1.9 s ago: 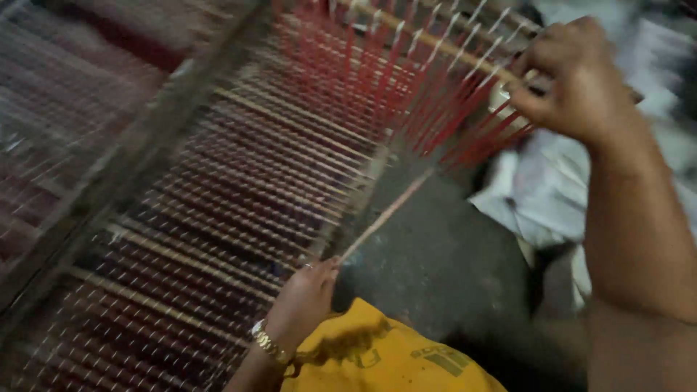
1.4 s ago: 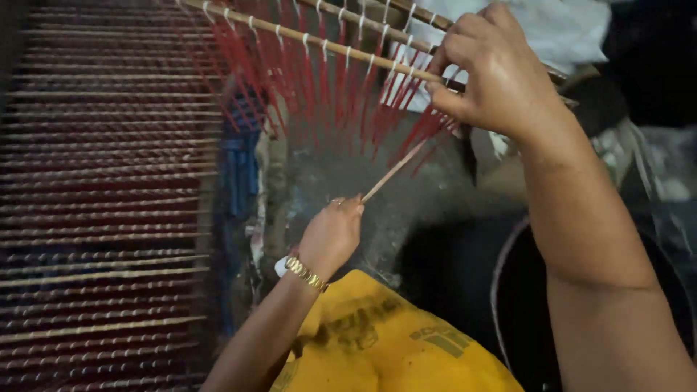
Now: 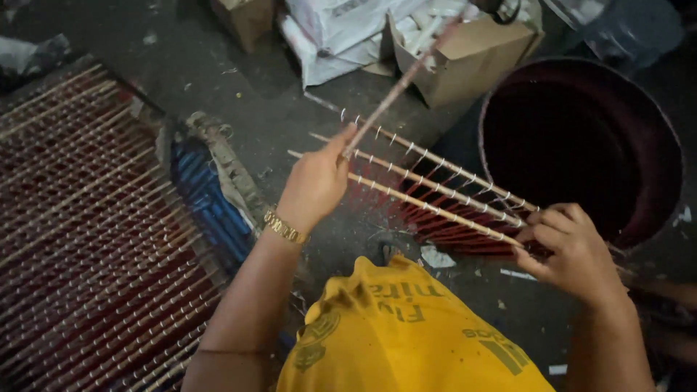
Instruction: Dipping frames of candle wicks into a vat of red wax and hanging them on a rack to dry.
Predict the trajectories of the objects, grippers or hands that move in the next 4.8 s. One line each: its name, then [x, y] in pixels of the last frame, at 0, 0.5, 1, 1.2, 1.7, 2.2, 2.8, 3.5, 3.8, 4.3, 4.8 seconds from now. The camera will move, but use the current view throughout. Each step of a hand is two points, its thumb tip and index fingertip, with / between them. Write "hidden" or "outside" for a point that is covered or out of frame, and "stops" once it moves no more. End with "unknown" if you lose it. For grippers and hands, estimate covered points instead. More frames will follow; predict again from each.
bunch of three wooden rods with red candle wicks: [436, 194] [455, 222] [461, 232] [469, 234] [486, 239] [553, 182] [673, 114] [564, 133] [555, 142] [557, 144] [649, 119]
thin wooden stick: [405, 79] [464, 104] [534, 152] [435, 91] [469, 107] [461, 94] [391, 122] [375, 182] [378, 193] [372, 197] [327, 224]
left hand: [344, 159]/[353, 124] [376, 167]/[394, 136] [411, 192]/[436, 159] [373, 154]/[386, 116] [396, 163]/[419, 138] [428, 161]/[447, 134] [397, 176]/[400, 173] [383, 217]/[380, 219] [389, 229]/[388, 228] [382, 234]/[384, 234] [322, 263]/[322, 251]
right hand: [514, 249]/[520, 242] [521, 288]/[529, 283] [522, 302]/[529, 294] [527, 307]/[542, 303] [548, 318]/[560, 315] [623, 282]/[640, 285] outside [580, 195]/[587, 195] [565, 197]/[572, 196] [567, 195]/[573, 193] [679, 177]/[689, 174]

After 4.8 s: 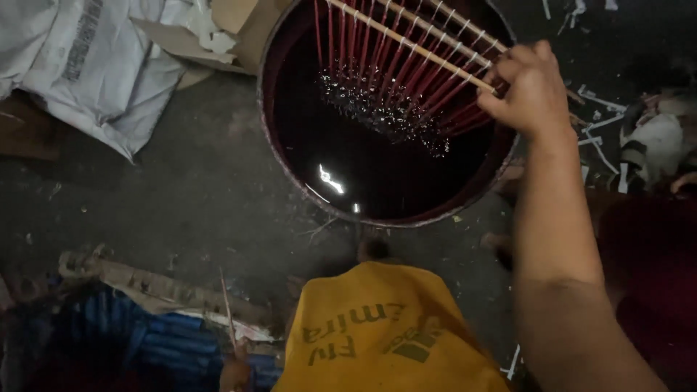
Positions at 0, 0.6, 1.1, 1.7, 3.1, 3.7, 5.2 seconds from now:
bunch of three wooden rods with red candle wicks: [419, 38] [462, 28] [373, 76] [363, 99] [415, 45] [474, 5] [367, 87]
thin wooden stick: [229, 310] [238, 283] [229, 296] [243, 295] [343, 103] [308, 55] [202, 273]
left hand: [245, 354]/[242, 336] [253, 323]/[251, 313] [243, 329]/[242, 328] [253, 337]/[247, 326] [312, 169]/[307, 144] [279, 159]/[274, 120] [211, 323]/[210, 314]
right hand: [485, 91]/[493, 82] [511, 78]/[532, 62] [442, 137]/[448, 132] [413, 148]/[416, 143] [498, 108]/[510, 96] [526, 76]/[546, 65] [413, 134]/[415, 131]

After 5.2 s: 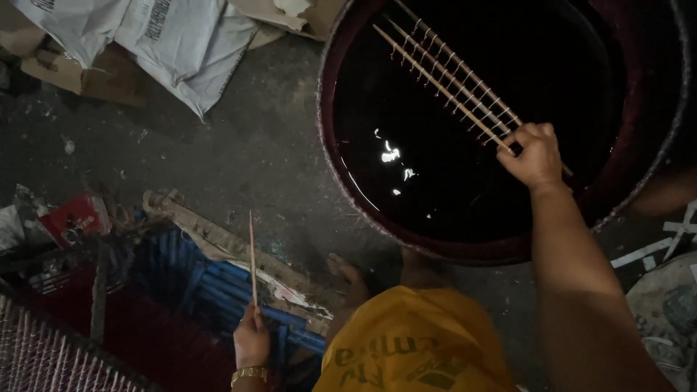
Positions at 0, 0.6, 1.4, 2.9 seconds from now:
bunch of three wooden rods with red candle wicks: [454, 85] [525, 29] outside [450, 83]
thin wooden stick: [253, 259] [245, 252] [256, 258] [243, 273]
left hand: [256, 310]/[256, 298] [252, 293]/[256, 296] [264, 296]/[265, 292] [247, 319]/[247, 314]
right hand: [501, 150]/[505, 146] [616, 126]/[628, 116] outside [496, 153]/[501, 149]

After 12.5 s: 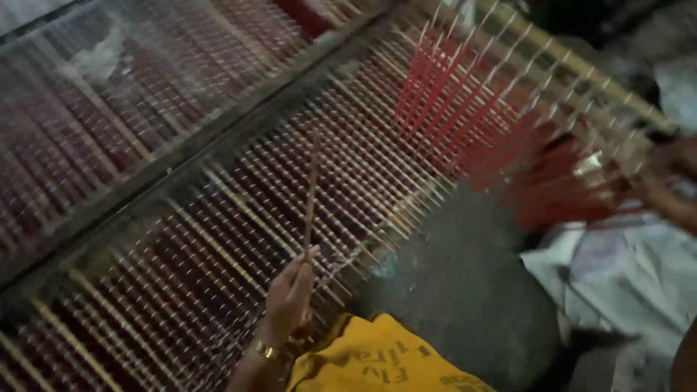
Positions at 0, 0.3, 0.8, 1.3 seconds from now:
thin wooden stick: [311, 196] [383, 192] outside outside
bunch of yellow, tan and orange rods with red candle wicks: [534, 103] [578, 248] outside outside
left hand: [308, 270]/[318, 252] [369, 278]/[381, 261] outside outside
right hand: [645, 204]/[656, 209] [682, 388]/[693, 385] outside outside

